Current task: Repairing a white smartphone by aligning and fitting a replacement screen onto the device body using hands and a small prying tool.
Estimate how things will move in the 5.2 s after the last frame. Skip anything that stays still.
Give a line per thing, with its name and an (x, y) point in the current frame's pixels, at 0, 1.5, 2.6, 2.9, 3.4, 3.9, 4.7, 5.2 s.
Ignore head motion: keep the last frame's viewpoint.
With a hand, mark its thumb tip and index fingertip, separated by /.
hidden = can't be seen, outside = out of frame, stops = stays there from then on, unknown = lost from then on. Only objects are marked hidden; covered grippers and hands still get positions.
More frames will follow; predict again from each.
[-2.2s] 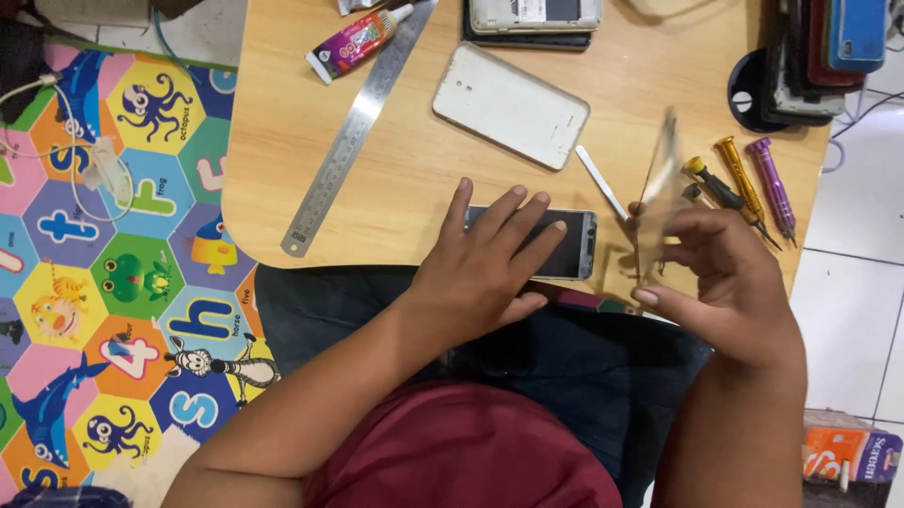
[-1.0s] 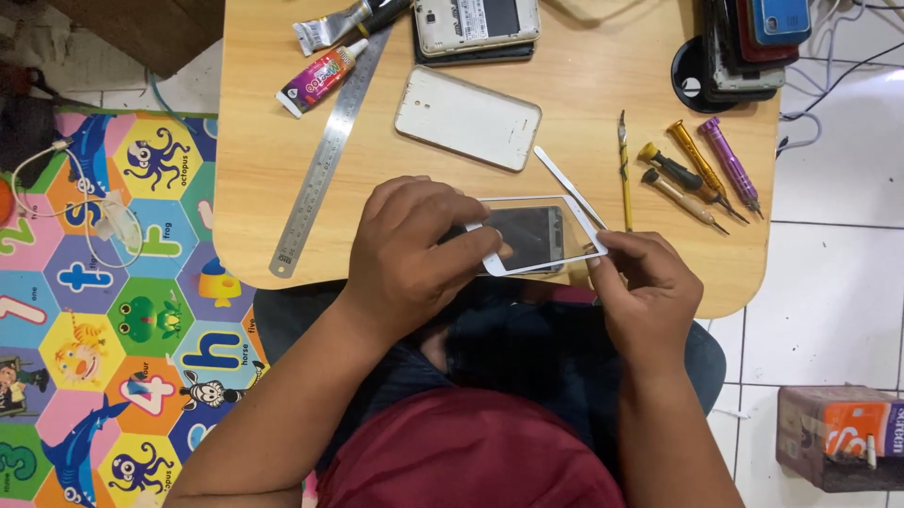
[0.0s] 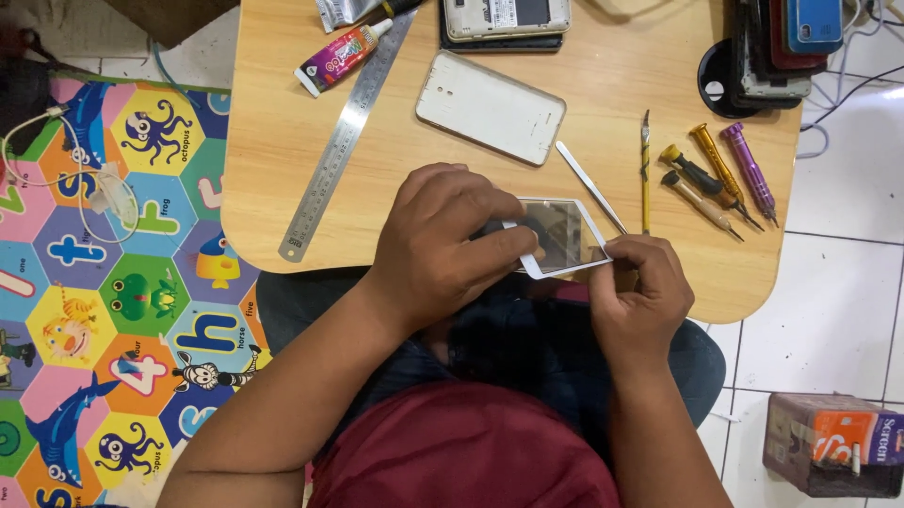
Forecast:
white-framed replacement screen glass: (558, 237) (549, 233) (516, 234) (513, 232) (509, 238) (500, 247) (501, 231) (507, 228)
white smartphone body: (520, 237) (502, 232) (509, 235) (507, 233) (503, 236) (499, 225) (499, 230) (506, 228)
left hand: (537, 232)/(525, 238) (519, 215)/(518, 224) (460, 264)/(466, 237) (470, 267)/(465, 234) (478, 287)/(464, 241) (481, 290)/(469, 231) (470, 266)/(471, 229) (478, 271)/(477, 222)
right hand: (610, 253)/(608, 253) (596, 262)/(595, 260) (568, 264)/(579, 271) (570, 262)/(577, 267) (564, 262)/(568, 256) (563, 262)/(563, 258) (562, 255)/(558, 253) (559, 255)/(563, 251)

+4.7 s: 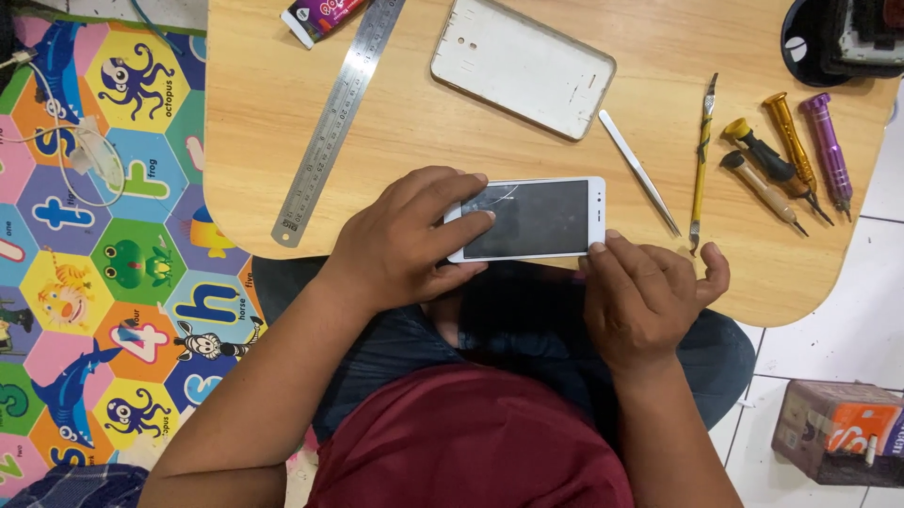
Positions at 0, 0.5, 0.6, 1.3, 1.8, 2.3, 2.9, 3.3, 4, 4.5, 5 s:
white-framed replacement screen glass: (525, 219) (533, 215) (532, 215) (531, 219) (529, 264) (525, 294) (527, 311) (523, 321) (521, 320) (516, 300) (525, 282)
white smartphone body: (524, 219) (531, 215) (531, 215) (531, 219) (529, 264) (527, 294) (529, 310) (525, 318) (523, 317) (518, 300) (525, 282)
left hand: (488, 258)/(492, 217) (498, 264)/(499, 209) (496, 267)/(500, 210) (497, 266)/(507, 205) (486, 308)/(483, 239) (482, 324)/(483, 265) (488, 337)/(499, 288) (483, 338)/(504, 299) (485, 338)/(503, 300) (438, 275)/(458, 241) (443, 252)/(463, 235)
right hand: (594, 248)/(590, 245) (591, 248)/(596, 243) (595, 248)/(599, 244) (589, 253)/(611, 242) (643, 318)/(630, 282) (623, 351)/(609, 321) (617, 359)/(612, 331) (602, 372)/(599, 345) (602, 376)/(600, 322) (602, 350)/(594, 296) (598, 308)/(592, 270)

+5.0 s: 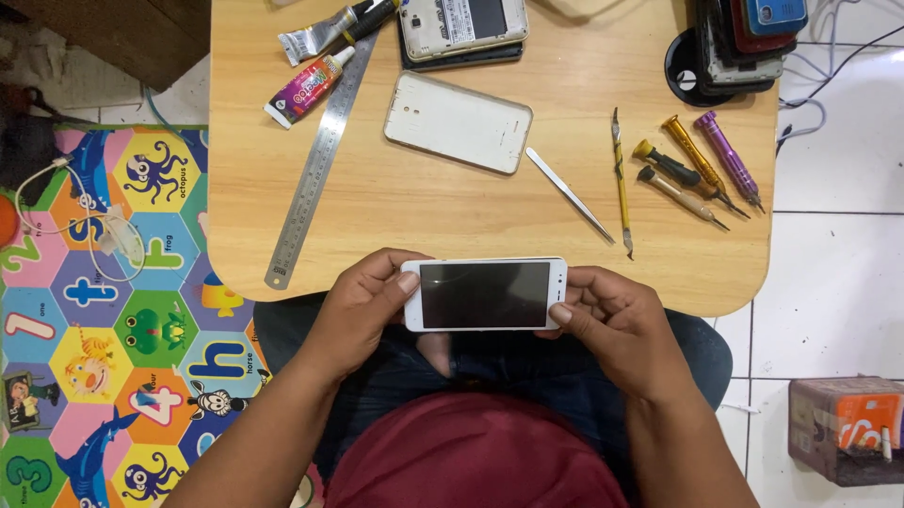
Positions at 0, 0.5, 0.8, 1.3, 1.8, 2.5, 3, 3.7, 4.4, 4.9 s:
white-framed replacement screen glass: (484, 295) (493, 290) (495, 282) (502, 278) (499, 274) (489, 239) (489, 239) (488, 233) (491, 247) (512, 297)
white smartphone body: (484, 295) (493, 290) (495, 282) (502, 278) (499, 274) (489, 240) (489, 240) (488, 233) (491, 247) (512, 295)
left hand: (409, 276)/(427, 261) (429, 265)/(438, 261) (438, 262)/(444, 257) (439, 260)/(450, 257) (434, 248)/(448, 241) (446, 274)/(446, 208) (449, 271)/(449, 217) (427, 239)/(442, 186) (446, 264)/(449, 232) (448, 310)/(460, 279)
right hand: (551, 311)/(544, 279) (563, 280)/(547, 269) (557, 267)/(543, 257) (573, 264)/(562, 258) (567, 263)/(562, 262) (542, 232)/(541, 223) (530, 274)/(536, 232) (532, 265)/(537, 230) (532, 277)/(543, 230) (591, 263)/(572, 246)

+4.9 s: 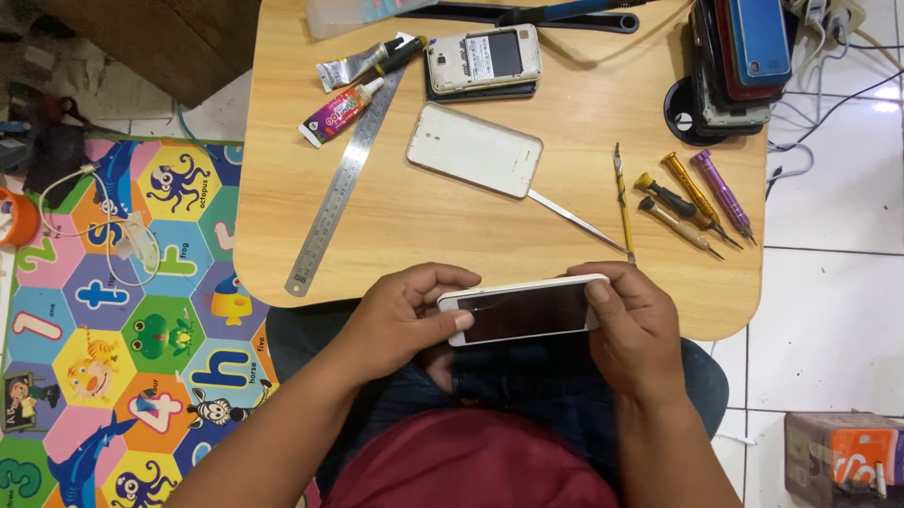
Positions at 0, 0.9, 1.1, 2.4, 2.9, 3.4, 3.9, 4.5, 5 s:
white-framed replacement screen glass: (523, 310) (536, 298) (528, 296) (527, 300) (521, 294) (513, 290) (522, 270) (522, 271) (482, 253)
white smartphone body: (523, 309) (536, 297) (528, 296) (527, 300) (521, 294) (513, 290) (522, 270) (522, 271) (482, 250)
left hand: (464, 319)/(476, 291) (482, 322)/(489, 316) (473, 315)/(479, 319) (465, 321)/(480, 281) (461, 313)/(473, 272) (457, 314)/(468, 264) (468, 329)/(469, 225) (478, 308)/(476, 243) (440, 271)/(446, 250)
right hand: (598, 282)/(580, 266) (610, 265)/(596, 264) (596, 264)/(586, 264) (591, 289)/(579, 272) (584, 313)/(565, 300) (571, 307)/(557, 275) (581, 300)/(581, 234) (580, 299)/(579, 230) (597, 217)/(568, 188)

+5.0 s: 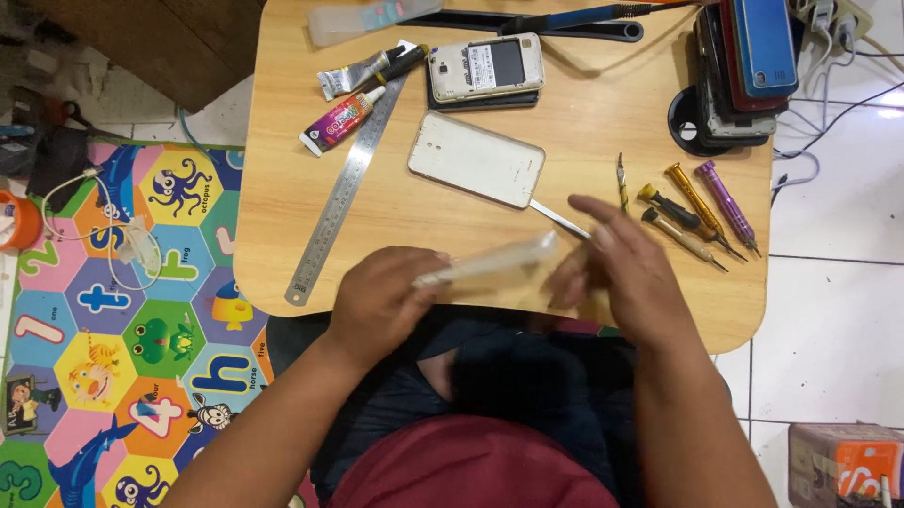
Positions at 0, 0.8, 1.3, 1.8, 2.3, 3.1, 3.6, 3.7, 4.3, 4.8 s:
white-framed replacement screen glass: (484, 264) hidden hidden (468, 222) (492, 266) (480, 262) (478, 260) (477, 260) stops
white smartphone body: (484, 261) (411, 208) (427, 203) (468, 219) (492, 266) (480, 262) (478, 260) (477, 260) stops
white phone back cover: (476, 159) (522, 173) (519, 252) (475, 261) (489, 260) hidden hidden hidden hidden hidden
left hand: (443, 282)/(449, 261) (353, 235)/(375, 226) (374, 251)/(390, 221) (410, 263)/(424, 228) (447, 292)/(466, 264) (431, 298)/(435, 211) (433, 291)/(439, 238) (432, 291)/(439, 239) (434, 283)/(439, 236) (437, 284)/(442, 235)
right hand: (601, 229)/(572, 198) (548, 216)/(584, 151) (555, 294)/(590, 229) (601, 261)/(621, 204) (523, 315)/(531, 268) (522, 301)/(517, 267) (511, 297)/(514, 263) stops

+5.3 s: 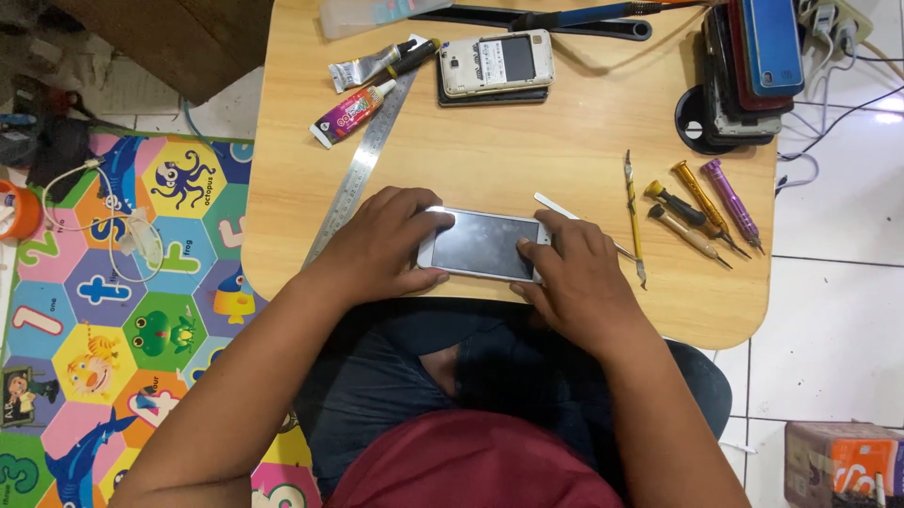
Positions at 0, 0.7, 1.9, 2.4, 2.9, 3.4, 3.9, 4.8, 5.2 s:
white-framed replacement screen glass: (483, 244) (500, 258) (502, 277) (496, 254) (511, 259) (513, 258) (509, 268) (517, 261) (521, 249)
white smartphone body: (483, 244) (500, 258) (502, 277) (496, 254) (511, 259) (513, 258) (509, 268) (517, 261) (521, 249)
left hand: (443, 273)/(449, 220) (437, 246)/(450, 223) (446, 265)/(460, 231) (455, 269)/(453, 219) (449, 230)/(471, 253) (459, 246)/(470, 246) (449, 243)/(464, 253) (468, 273)/(470, 231) (475, 279)/(478, 246)
right hand: (516, 284)/(522, 241) (530, 298)/(547, 253) (562, 272)/(556, 256) (551, 267)/(543, 247) (569, 261)/(566, 236) (573, 260)/(571, 238) (565, 270)/(593, 200) (588, 245)/(590, 217) (573, 251)/(567, 238)

